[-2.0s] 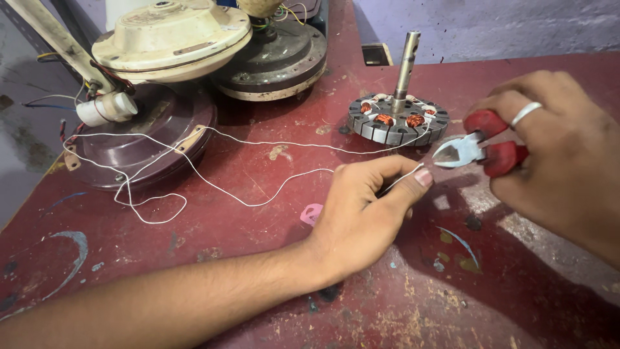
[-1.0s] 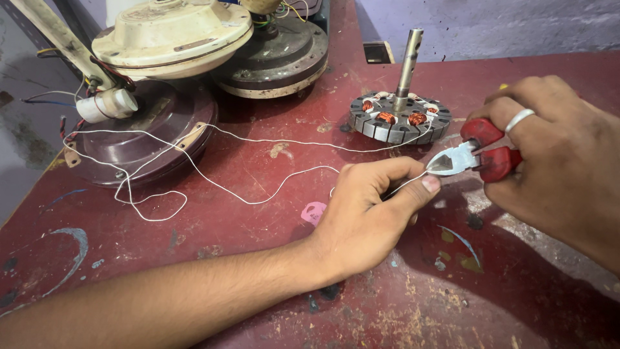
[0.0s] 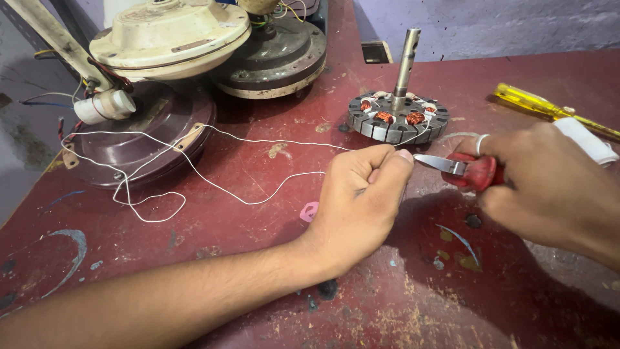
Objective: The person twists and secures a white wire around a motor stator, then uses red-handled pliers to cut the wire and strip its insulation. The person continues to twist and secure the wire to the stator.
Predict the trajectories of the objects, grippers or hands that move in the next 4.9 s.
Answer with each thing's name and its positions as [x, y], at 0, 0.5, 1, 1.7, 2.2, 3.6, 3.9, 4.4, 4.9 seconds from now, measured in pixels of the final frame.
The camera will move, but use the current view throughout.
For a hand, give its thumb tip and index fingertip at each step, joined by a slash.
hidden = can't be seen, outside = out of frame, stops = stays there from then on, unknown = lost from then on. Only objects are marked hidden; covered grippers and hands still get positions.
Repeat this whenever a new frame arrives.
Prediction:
red-handled cutting pliers: [469, 171] [457, 168] [468, 170] [467, 197] stops
left hand: [406, 154]/[389, 198] [399, 155]/[380, 192] [378, 147]/[368, 186] [386, 148]/[385, 189] [384, 155]/[380, 165] [421, 166]/[425, 174] [407, 166]/[404, 147] [412, 168]/[412, 174] [414, 173]/[413, 177]
right hand: [500, 189]/[477, 178] [485, 184]/[481, 182] [485, 186]/[475, 169] [419, 212]/[409, 191] [435, 176]/[436, 171] [442, 156]/[428, 156] [454, 145]/[444, 147] [441, 154]/[439, 159] [464, 188]/[440, 157]

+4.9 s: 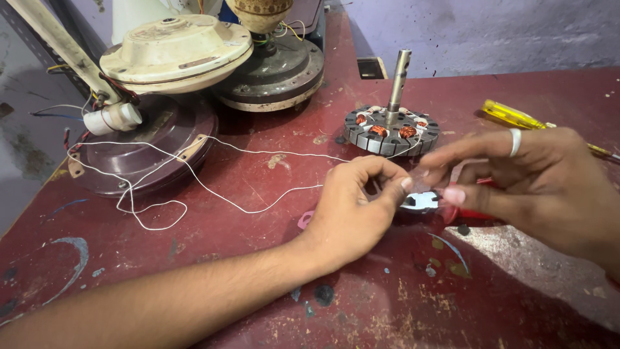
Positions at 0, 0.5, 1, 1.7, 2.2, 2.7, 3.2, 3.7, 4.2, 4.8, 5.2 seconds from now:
left hand: [408, 184]/[407, 188] [412, 188]/[408, 188] [415, 207]/[414, 205] [413, 197]/[411, 194] [410, 190]/[408, 192] [415, 192]/[416, 188] [419, 194]/[419, 184] [414, 198]/[410, 196] [405, 194]/[403, 195] [409, 213]/[404, 209] [399, 162]/[398, 166]
right hand: [455, 198]/[432, 169] [436, 200]/[427, 178] [430, 189]/[428, 204] [434, 204]/[433, 187] [473, 157]/[473, 144] [444, 200]/[430, 183] [442, 196]/[432, 181] [442, 200]/[441, 186] [454, 177]/[458, 171] [441, 189]/[441, 192] [446, 172]/[443, 161]

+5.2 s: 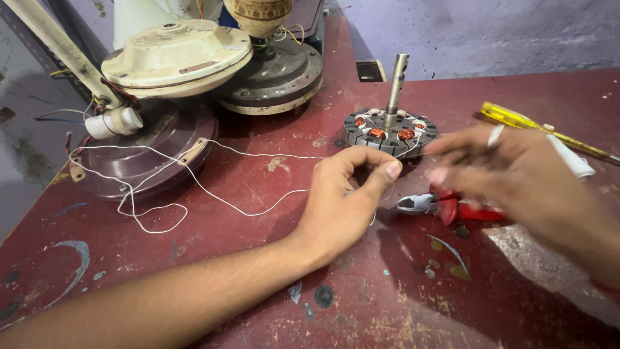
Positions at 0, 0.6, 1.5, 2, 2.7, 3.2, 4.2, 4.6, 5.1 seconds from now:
left hand: [398, 164]/[397, 168] [415, 188]/[411, 196] [406, 176]/[404, 186] [411, 187]/[405, 197] [415, 173]/[420, 177] [412, 178]/[414, 183] [409, 175]/[409, 186] [405, 171]/[405, 182] [407, 175]/[406, 187]
right hand: [445, 174]/[442, 163] [430, 189]/[421, 181] [452, 154]/[438, 144] [458, 151]/[450, 150] [432, 177]/[420, 168] [438, 173]/[427, 165] [430, 185]/[418, 165] [432, 196]/[421, 177] [430, 192]/[418, 161]

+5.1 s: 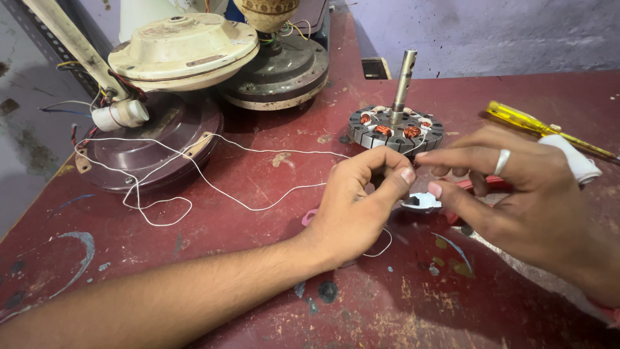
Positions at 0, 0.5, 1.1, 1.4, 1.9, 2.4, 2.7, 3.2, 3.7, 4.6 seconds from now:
left hand: [412, 173]/[411, 186] [416, 182]/[417, 183] [416, 184]/[418, 185] [418, 185]/[420, 187] [418, 191]/[417, 193] [416, 187]/[417, 186] [421, 193]/[418, 194] [418, 189]/[418, 192] [424, 201]/[421, 200] [421, 198]/[419, 197]
right hand: [434, 191]/[423, 159] [439, 195]/[430, 175] [448, 190]/[441, 171] [437, 201]/[423, 182] [432, 197]/[437, 192] [437, 201]/[431, 183] [441, 202]/[442, 188] [447, 190]/[442, 172] [438, 205]/[441, 200] [437, 204]/[442, 198]

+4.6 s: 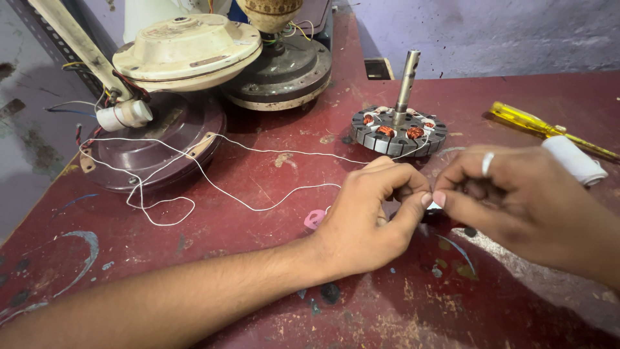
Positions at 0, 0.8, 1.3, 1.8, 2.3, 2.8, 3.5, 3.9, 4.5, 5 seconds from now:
left hand: [424, 198]/[422, 198] [421, 193]/[419, 197] [413, 173]/[412, 180] [419, 180]/[418, 178] [410, 170]/[415, 182] [417, 185]/[410, 202] [417, 178]/[412, 193] [421, 188]/[410, 201] [413, 171]/[403, 191] [415, 178]/[400, 197]
right hand: [440, 204]/[444, 199] [452, 206]/[443, 188] [463, 159]/[463, 167] [449, 161]/[440, 163] [459, 150]/[450, 140] [454, 150]/[449, 156] [439, 167]/[433, 170] [466, 152]/[455, 157] [484, 125]/[467, 128] [439, 172]/[432, 174]

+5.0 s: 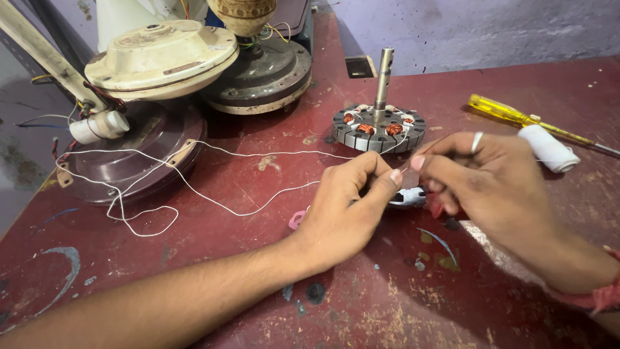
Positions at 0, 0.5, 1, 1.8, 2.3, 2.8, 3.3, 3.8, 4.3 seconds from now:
left hand: [399, 174]/[386, 193] [389, 166]/[380, 189] [397, 181]/[386, 198] [350, 145]/[352, 146] [339, 159]/[336, 171] [352, 168]/[340, 179] [353, 167]/[342, 181] [352, 160]/[346, 171] [348, 156]/[345, 160]
right hand: [423, 166]/[416, 169] [461, 122]/[448, 128] [431, 153]/[424, 155] [412, 161]/[408, 122] [399, 180]/[396, 154] [402, 183]/[398, 160] stops

